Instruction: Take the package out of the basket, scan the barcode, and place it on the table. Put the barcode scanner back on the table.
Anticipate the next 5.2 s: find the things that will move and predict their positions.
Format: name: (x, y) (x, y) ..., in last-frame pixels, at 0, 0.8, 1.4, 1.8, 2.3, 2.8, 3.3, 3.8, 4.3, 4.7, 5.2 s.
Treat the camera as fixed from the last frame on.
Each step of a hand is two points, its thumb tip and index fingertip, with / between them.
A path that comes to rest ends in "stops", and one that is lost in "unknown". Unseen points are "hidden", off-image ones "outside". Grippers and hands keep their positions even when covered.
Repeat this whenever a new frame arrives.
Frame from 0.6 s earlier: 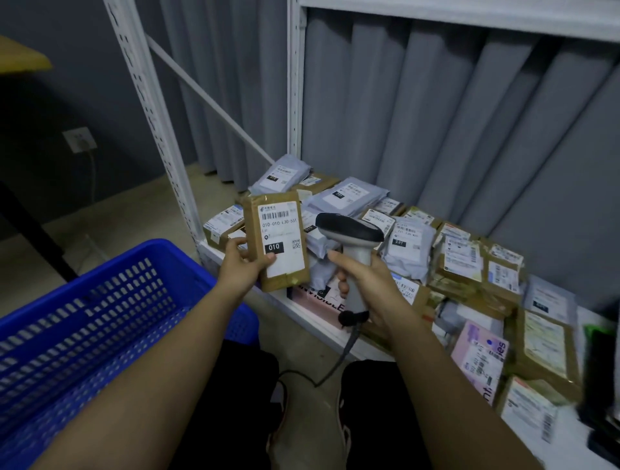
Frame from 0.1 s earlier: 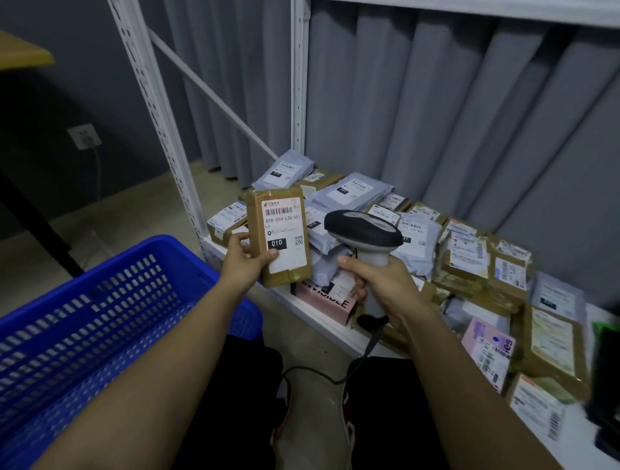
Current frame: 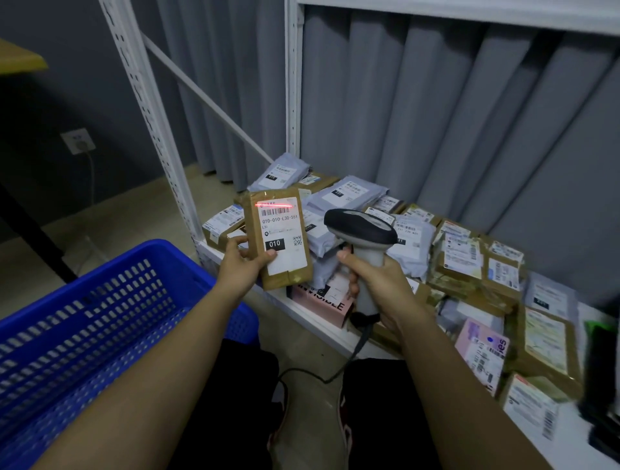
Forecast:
brown taped package with 010 label: (278, 238) (495, 287) (613, 383) (579, 336) (502, 269) (517, 265) (553, 300) (612, 297) (552, 281) (565, 288) (565, 288)
gray and black barcode scanner: (365, 249) (594, 357) outside outside (584, 359) (488, 349) (472, 301) (493, 278) (478, 259) (478, 257) (324, 219)
left hand: (274, 249)/(251, 235) (481, 298)/(441, 276) (575, 404)/(550, 355) (557, 366)/(512, 340) (485, 301)/(479, 298) (495, 290)/(497, 302) (510, 312)/(504, 309) (507, 296)/(514, 293) (491, 277)/(500, 270) (484, 279)/(489, 274) (315, 241)/(321, 235)
right hand: (338, 254)/(346, 263) (557, 345)/(558, 336) outside outside (572, 352)/(562, 350) (493, 326)/(491, 315) (536, 335)/(578, 306) outside (574, 292)/(574, 294) (539, 275)/(533, 266) (315, 232)/(306, 221)

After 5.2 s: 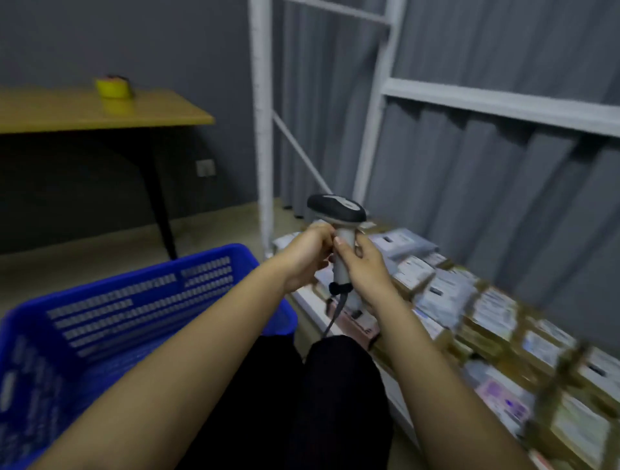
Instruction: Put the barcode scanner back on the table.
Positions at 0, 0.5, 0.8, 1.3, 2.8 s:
gray and black barcode scanner: (342, 231) (170, 222) (150, 254) (170, 249) (50, 69)
blue plastic basket: (131, 334) (131, 334) (98, 327) (109, 316) hidden
left hand: (333, 242)/(336, 237) (35, 323)/(41, 313) (60, 383)/(61, 371) (112, 361)/(111, 358) (35, 70)/(31, 82)
right hand: (336, 239)/(332, 232) (156, 233)/(175, 218) (140, 264)/(161, 248) (160, 259)/(178, 245) (91, 68)/(91, 70)

